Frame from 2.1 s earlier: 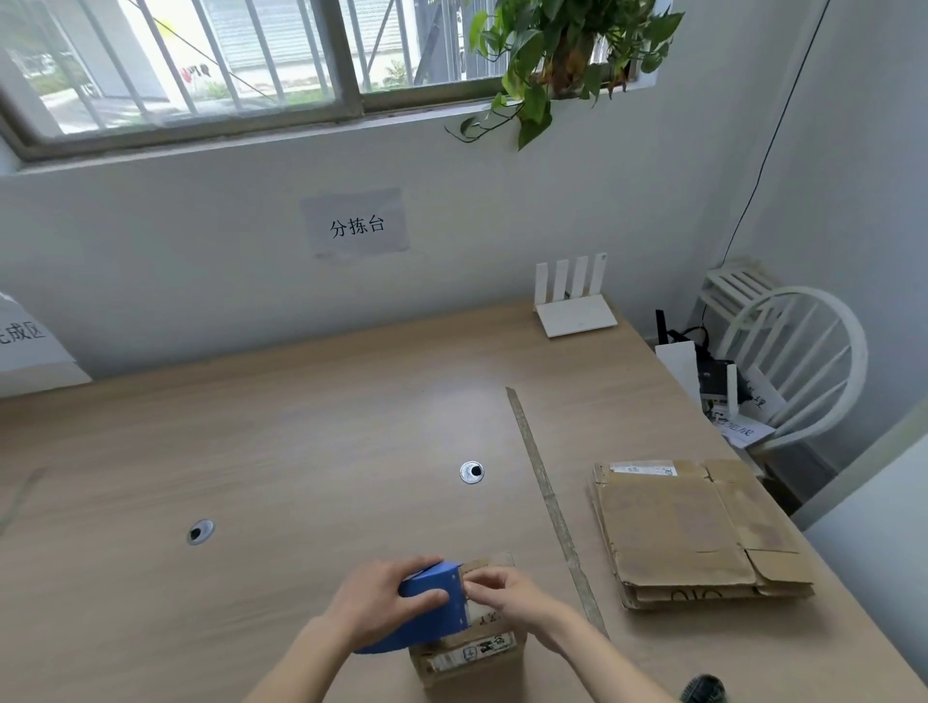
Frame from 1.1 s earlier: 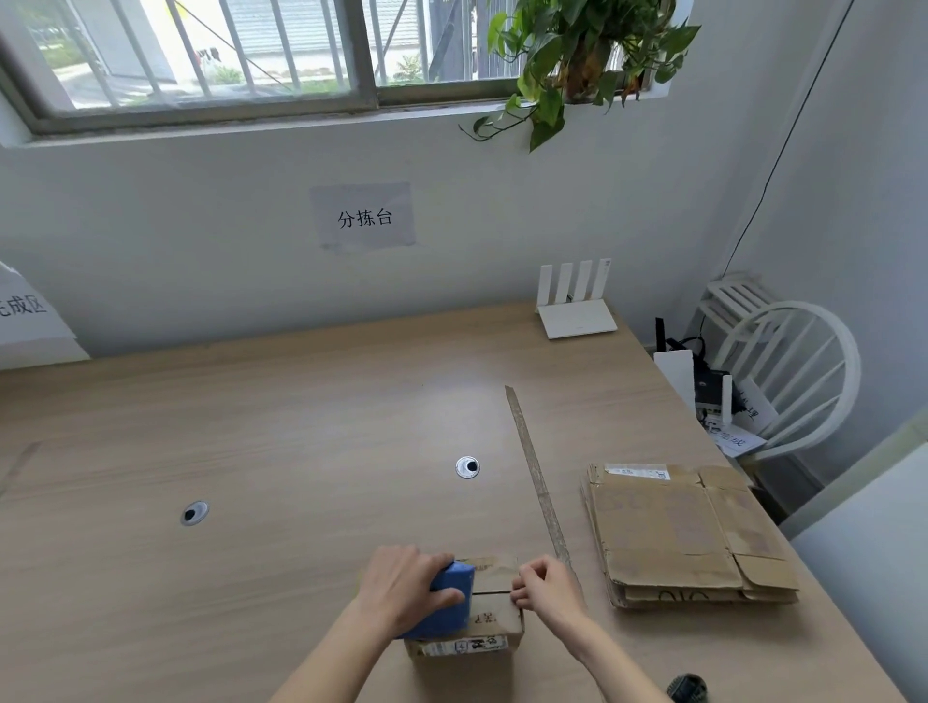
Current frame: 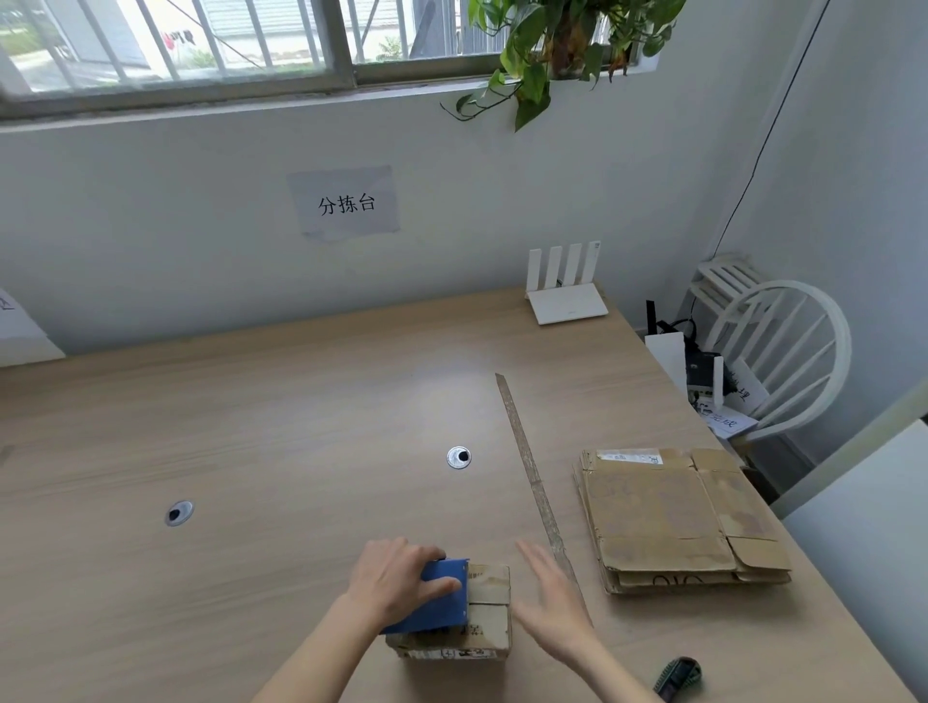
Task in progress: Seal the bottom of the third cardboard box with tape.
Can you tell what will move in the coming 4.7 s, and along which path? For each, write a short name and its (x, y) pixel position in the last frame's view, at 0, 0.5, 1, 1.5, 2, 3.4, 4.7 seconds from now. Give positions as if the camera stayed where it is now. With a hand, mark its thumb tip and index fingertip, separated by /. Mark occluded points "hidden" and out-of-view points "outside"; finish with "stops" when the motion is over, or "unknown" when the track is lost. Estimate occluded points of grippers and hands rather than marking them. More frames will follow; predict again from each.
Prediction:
small cardboard box: (460, 615) (444, 621) (436, 619) (436, 621) (436, 620) (430, 633) (427, 606)
blue tape dispenser: (425, 597) (407, 598) (328, 629) (331, 643) (328, 636) (299, 658) (329, 595)
left hand: (459, 573)/(442, 545) (440, 578)/(425, 549) (367, 604)/(358, 580) (365, 618)/(345, 606) (373, 609)/(344, 609) (318, 621)/(309, 606) (346, 567)/(346, 529)
right hand: (508, 604)/(519, 536) (461, 691)/(473, 577) (479, 684)/(475, 564) (481, 688)/(477, 572) (474, 689)/(476, 572) (448, 663)/(410, 589) (386, 553)/(375, 530)

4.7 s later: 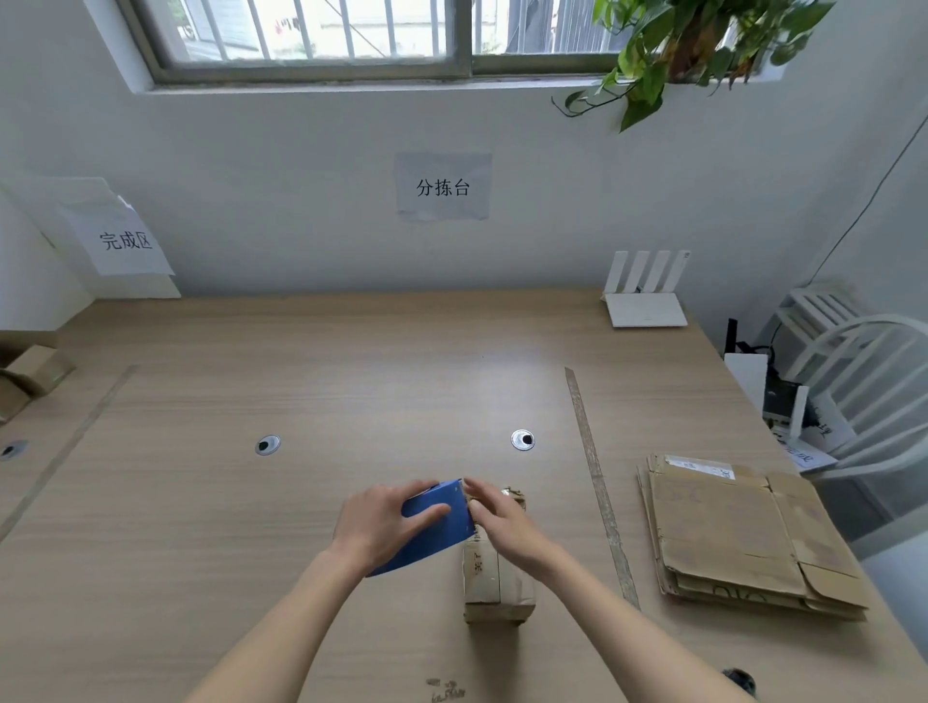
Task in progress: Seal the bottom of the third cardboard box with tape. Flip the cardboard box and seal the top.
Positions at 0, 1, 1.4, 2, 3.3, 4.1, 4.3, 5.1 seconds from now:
small cardboard box: (496, 565) (496, 565) (496, 565) (496, 565) (488, 557) (483, 559) (477, 559) (481, 569)
blue tape dispenser: (422, 526) (316, 611) (347, 632) (375, 619) (385, 597) (367, 599) (365, 608) (361, 621)
left hand: (443, 503)/(437, 474) (388, 563)/(392, 529) (407, 580)/(405, 558) (410, 584)/(407, 570) (428, 587)/(402, 578) (396, 607)/(390, 583) (397, 619)/(389, 596) (453, 606)/(453, 566)
right hand: (470, 503)/(458, 482) (554, 574)/(558, 582) (560, 600)/(566, 617) (540, 602)/(547, 620) (448, 589)/(466, 540) (424, 608)/(459, 541) (440, 611)/(453, 544) (479, 620)/(486, 553)

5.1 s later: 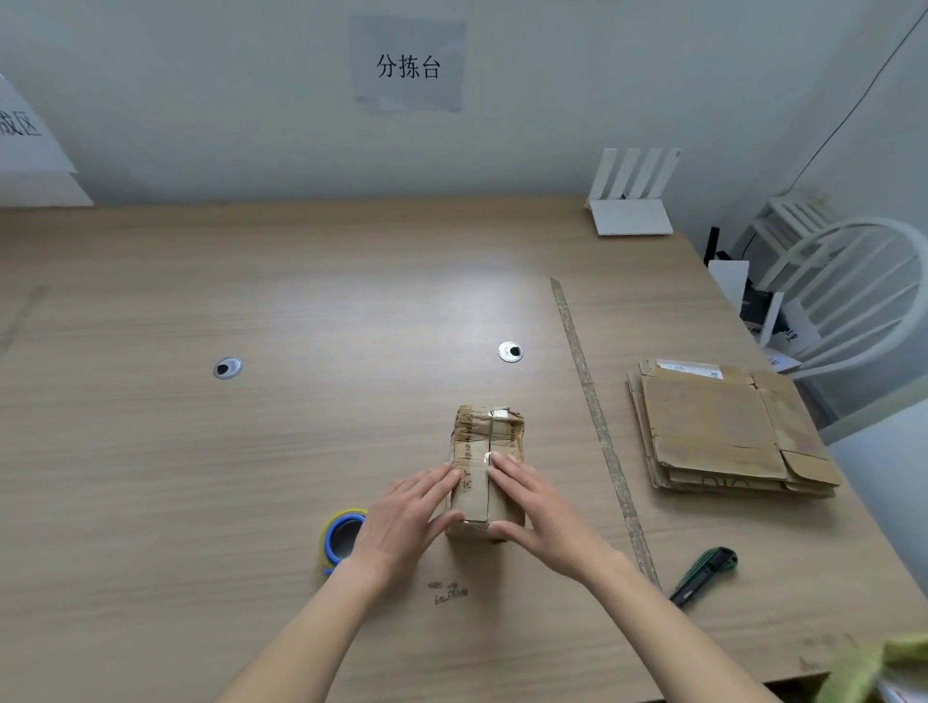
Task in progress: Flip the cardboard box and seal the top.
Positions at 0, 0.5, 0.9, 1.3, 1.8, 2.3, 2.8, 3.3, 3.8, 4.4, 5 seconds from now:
small cardboard box: (486, 473) (491, 470) (493, 470) (503, 453) (493, 454) (482, 449) (484, 455) (488, 461) stops
blue tape dispenser: (352, 541) (352, 541) (352, 541) (352, 541) (352, 541) (352, 541) (366, 533) (298, 462) (77, 443) (297, 381) (564, 288)
left hand: (459, 510)/(454, 473) (477, 521)/(472, 491) (469, 514)/(474, 487) (458, 484)/(468, 455) (443, 459)/(461, 422) (412, 530)/(400, 487) (399, 539)/(393, 496) (364, 460)/(383, 420) (335, 397)/(371, 343) (399, 376)/(440, 332) (477, 334)/(507, 283)
right hand: (487, 521)/(490, 457) (497, 528)/(494, 465) (510, 549)/(493, 475) (484, 498)/(502, 465) (507, 492)/(495, 437) (458, 469)/(486, 435) (460, 474)/(488, 437) (431, 438)/(405, 403) (408, 370)/(384, 359) (483, 337)/(476, 348) (529, 326)/(542, 328)

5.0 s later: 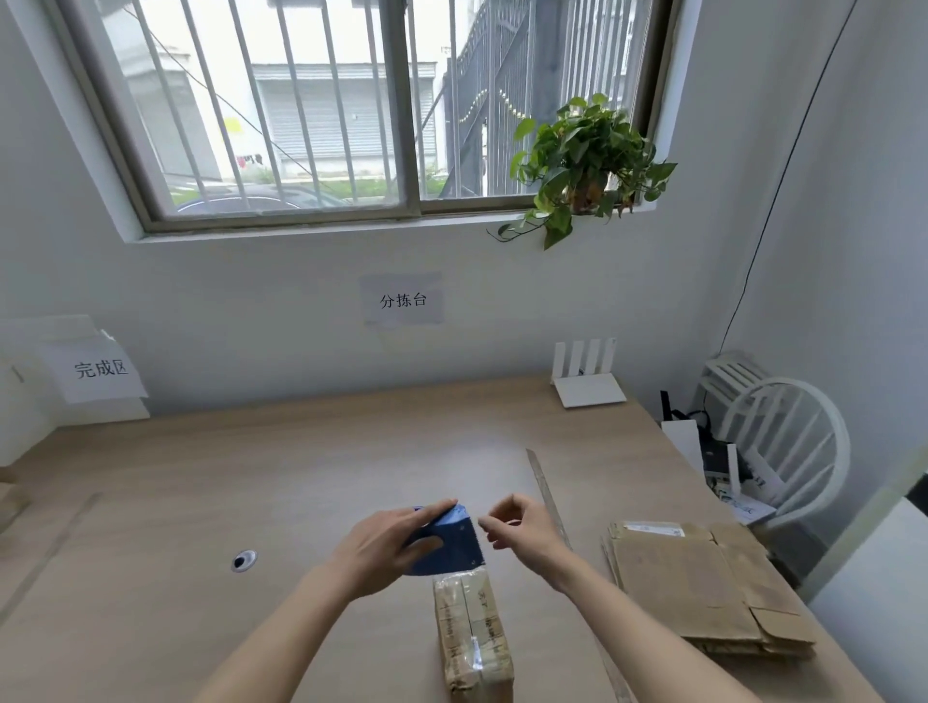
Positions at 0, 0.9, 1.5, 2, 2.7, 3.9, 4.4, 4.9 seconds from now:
blue tape dispenser: (436, 542) (409, 646) outside (407, 702) outside outside outside outside
left hand: (439, 533)/(457, 493) (431, 621)/(423, 596) (428, 674)/(423, 652) (430, 676)/(423, 655) (416, 675)/(420, 660) outside/(387, 694) outside (430, 689)/(422, 642)
right hand: (479, 520)/(490, 520) (515, 612)/(520, 617) (514, 666)/(521, 673) (516, 674)/(519, 679) (444, 664)/(442, 619) (437, 690)/(448, 631) (441, 695)/(455, 643) (440, 694)/(442, 629)

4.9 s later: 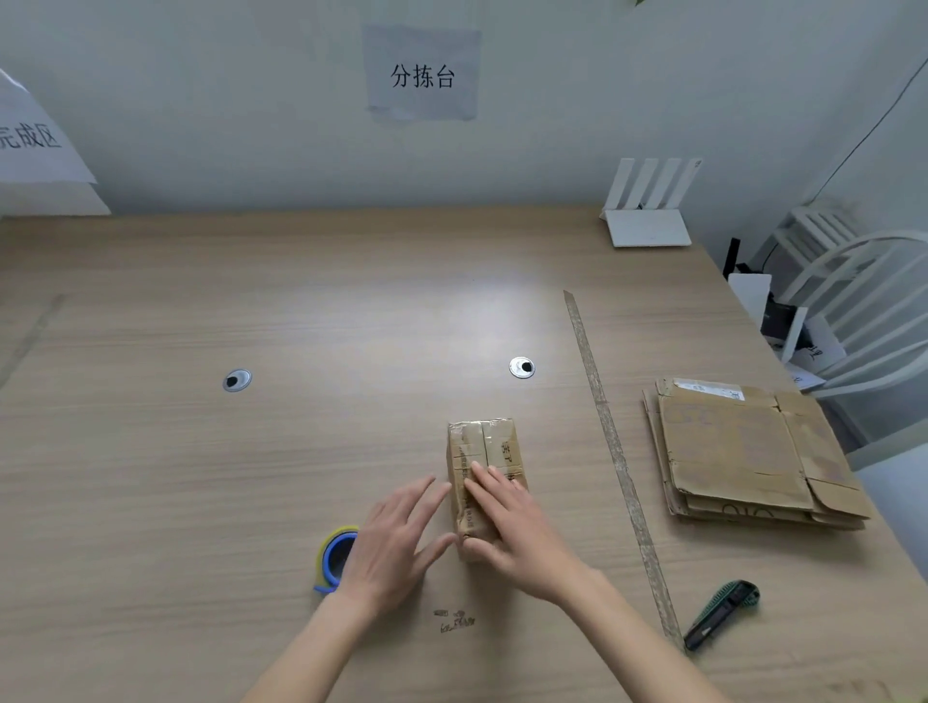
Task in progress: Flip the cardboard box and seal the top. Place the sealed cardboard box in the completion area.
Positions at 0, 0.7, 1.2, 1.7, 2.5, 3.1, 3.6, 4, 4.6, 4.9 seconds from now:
small cardboard box: (486, 481) (487, 485) (493, 482) (489, 478) (492, 472) (498, 266) (488, 151) (299, 168) outside outside
left hand: (451, 531)/(442, 483) (474, 540)/(469, 478) (486, 540)/(474, 479) (477, 535)/(474, 476) (485, 477)/(453, 436) (479, 279)/(478, 265) (525, 178)/(426, 117) (327, 241)/(188, 127) outside outside
right hand: (463, 538)/(466, 473) (507, 534)/(499, 482) (519, 536)/(510, 474) (530, 533)/(501, 464) (507, 453)/(512, 429) (516, 256)/(539, 268) (573, 155)/(584, 102) (349, 183)/(365, 74) outside outside

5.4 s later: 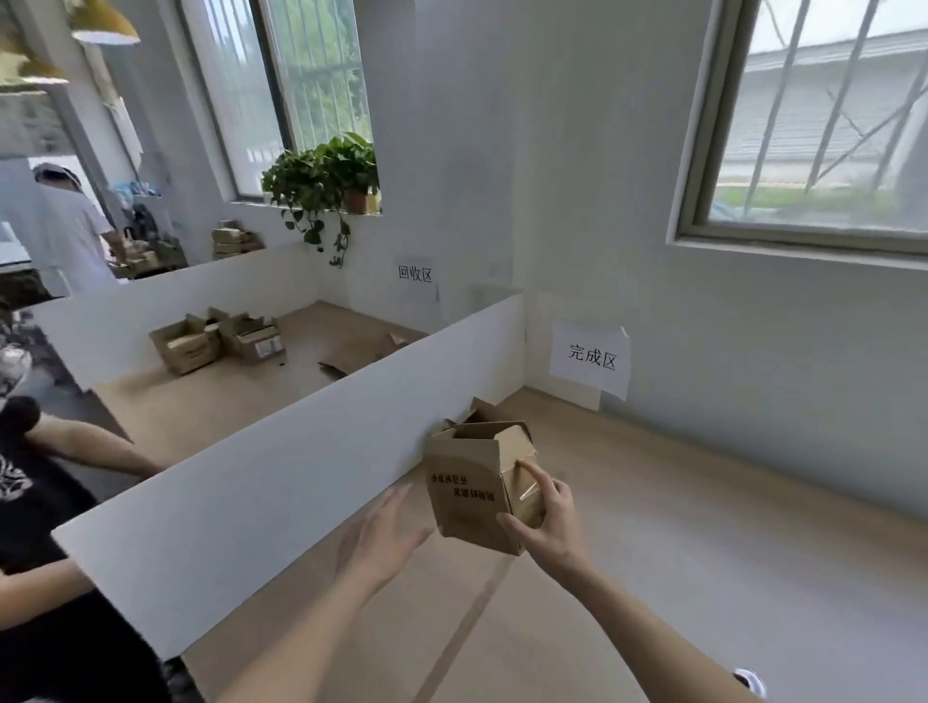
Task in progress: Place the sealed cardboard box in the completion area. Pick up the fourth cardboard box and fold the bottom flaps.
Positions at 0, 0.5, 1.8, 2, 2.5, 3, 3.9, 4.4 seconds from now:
small cardboard box: (483, 484) (460, 474) (432, 465) (432, 465) (432, 465) hidden hidden hidden
left hand: (432, 520)/(405, 478) (423, 494)/(412, 468) (409, 484)/(410, 463) (446, 476)/(449, 451) (877, 659)/(853, 552) unknown
right hand: (499, 521)/(517, 463) (464, 492)/(482, 453) (451, 488)/(468, 462) (484, 483)/(504, 458) outside unknown

